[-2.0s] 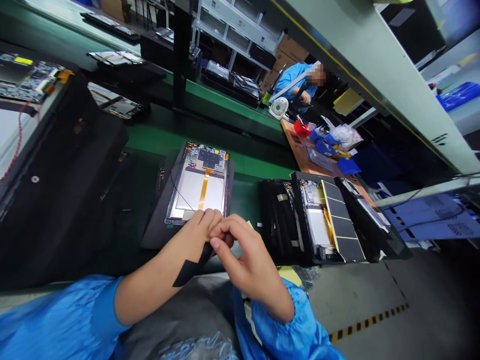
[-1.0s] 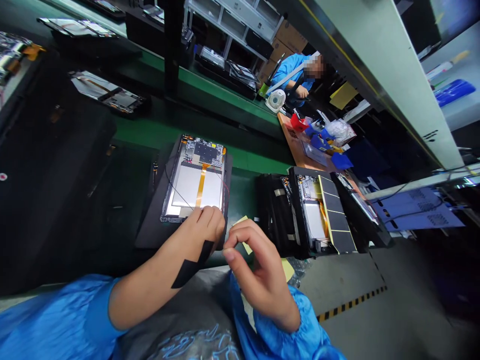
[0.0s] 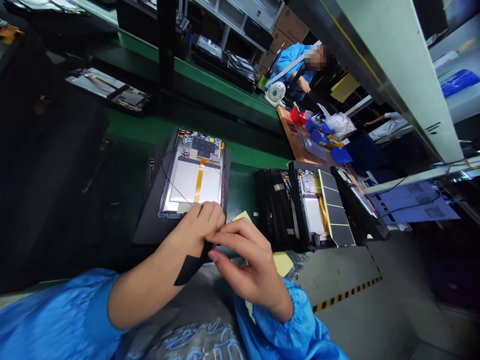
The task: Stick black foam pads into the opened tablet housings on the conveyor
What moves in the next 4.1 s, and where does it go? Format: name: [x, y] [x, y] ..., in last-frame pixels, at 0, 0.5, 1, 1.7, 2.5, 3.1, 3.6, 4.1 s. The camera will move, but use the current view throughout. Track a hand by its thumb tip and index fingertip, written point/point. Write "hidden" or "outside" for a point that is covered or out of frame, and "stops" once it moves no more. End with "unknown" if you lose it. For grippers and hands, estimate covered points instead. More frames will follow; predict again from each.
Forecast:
black foam pad patch: [188, 269] [184, 268] [178, 269] [142, 267] [132, 258] [146, 248] [142, 227] [136, 238]
thin black foam strip: hidden [209, 261] [229, 242] [216, 208] stops
thin black foam strip: [205, 251] [204, 250] [204, 248] [166, 243] [158, 237] [172, 231] [166, 212] [160, 224]
left hand: [210, 217]/[214, 218] [211, 225]/[219, 221] [207, 224]/[214, 222] [193, 223]/[208, 222] [192, 222]/[204, 223] [205, 217]/[211, 210] [204, 211]/[211, 211] [196, 212]/[208, 209]
right hand: [213, 254]/[204, 246] [208, 255]/[201, 264] [234, 249]/[234, 252] [220, 210]/[220, 212] [221, 199]/[218, 191] [219, 224]/[216, 215] [217, 227]/[215, 215] [218, 229]/[215, 212]

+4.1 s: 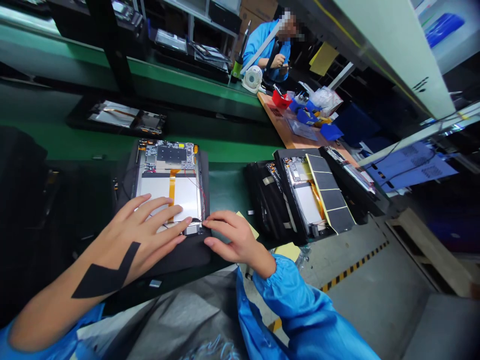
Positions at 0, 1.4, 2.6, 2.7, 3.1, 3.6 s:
black foam pad patch: [98, 281] [139, 307] [148, 203] [150, 201] [159, 200] [168, 194]
thin black foam strip: [131, 255] [174, 285] [225, 228] [220, 219] [205, 190] [198, 183]
left hand: [175, 231]/[189, 222] [193, 242]/[203, 229] [206, 192]/[200, 198] [204, 189]/[197, 194] [200, 181]/[196, 186] [197, 178]/[196, 181]
right hand: [202, 244]/[197, 225] [183, 276]/[177, 264] [232, 228]/[233, 232] [226, 220]/[227, 224] [206, 202]/[209, 203] [201, 191]/[202, 194]

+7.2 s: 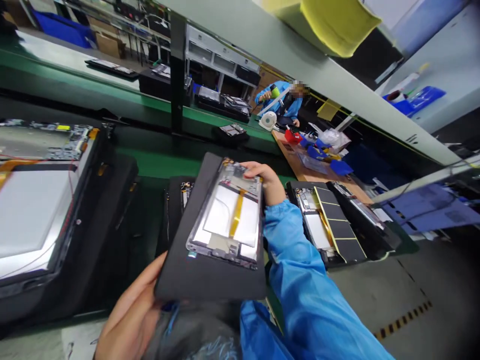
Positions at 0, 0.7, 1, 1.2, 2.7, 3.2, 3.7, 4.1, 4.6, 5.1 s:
opened tablet on black foam sheet: [229, 214] [216, 210] [214, 205] stops
black foam pad patch: hidden [186, 273] [176, 255] [173, 253] [175, 255] [176, 255] [175, 255] stops
small black wired speaker: hidden hidden [242, 224] [231, 211] [234, 237] [228, 241] [239, 238] [243, 240] [248, 242] [229, 236]
left hand: [157, 267]/[168, 242] [224, 251]/[235, 244] [216, 239]/[227, 237] [213, 240]/[225, 237] [213, 234]/[223, 241] stops
right hand: [236, 170]/[237, 166] [231, 238]/[232, 228] [234, 225]/[234, 219] [229, 212]/[231, 209] [236, 245]/[229, 236] [229, 246]/[226, 238] [237, 237]/[240, 233] [236, 243]/[237, 242] [245, 240]/[250, 252] [228, 247]/[225, 237]

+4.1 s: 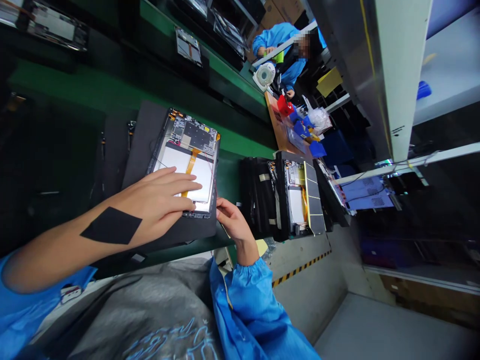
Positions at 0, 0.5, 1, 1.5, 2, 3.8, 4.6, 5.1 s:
black foam pad patch: [111, 226] [104, 228] [113, 226] [120, 225] [132, 225] hidden [134, 258] [122, 232]
small black wired speaker: [220, 210] [226, 213] [203, 205] [198, 210] [199, 211] hidden [208, 213] [208, 213]
thin black foam strip: hidden hidden hidden hidden hidden [182, 254] [208, 205] [206, 204]
right hand: [212, 212]/[212, 210] [222, 210]/[226, 223] [200, 217]/[198, 205] [202, 207]/[207, 215] [201, 210]/[210, 212] [191, 242]/[200, 249] [215, 206]/[214, 210] [210, 204]/[212, 209]

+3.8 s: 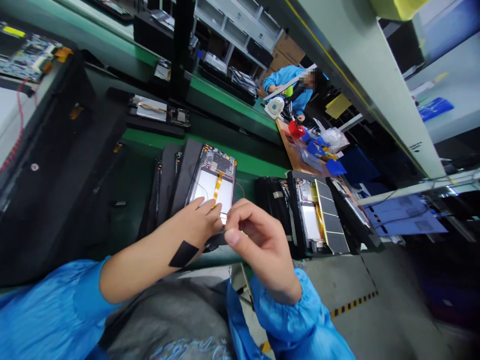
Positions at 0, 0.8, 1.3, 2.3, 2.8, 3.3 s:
black foam pad patch: hidden [175, 255] [170, 232] [178, 230] [178, 228] [178, 226]
thin black foam strip: [216, 240] [228, 217] [226, 218] [225, 218] stops
right hand: [223, 230]/[228, 238] [234, 218]/[232, 222] [229, 217]/[231, 222] [221, 217]/[233, 222] [223, 237]/[222, 221] [227, 235]/[224, 221]

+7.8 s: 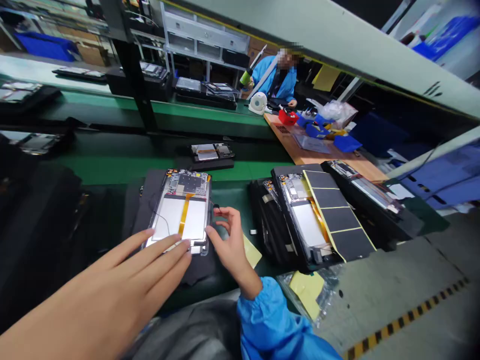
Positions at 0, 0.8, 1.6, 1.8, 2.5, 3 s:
black foam pad patch: hidden [183, 192] [186, 196] [186, 199] [191, 201] [192, 197]
thin black foam strip: [215, 207] [214, 213] [211, 216] [210, 216] [209, 215] hidden
left hand: [156, 286]/[196, 263] [216, 202]/[212, 209] [210, 210]/[210, 211] [213, 206]/[209, 210] [209, 197]/[213, 200] [208, 195]/[214, 199]
right hand: [208, 229]/[220, 213] [208, 223]/[226, 210] [211, 220]/[224, 212] [210, 223]/[223, 212] [208, 218]/[221, 205] [207, 223]/[216, 220]

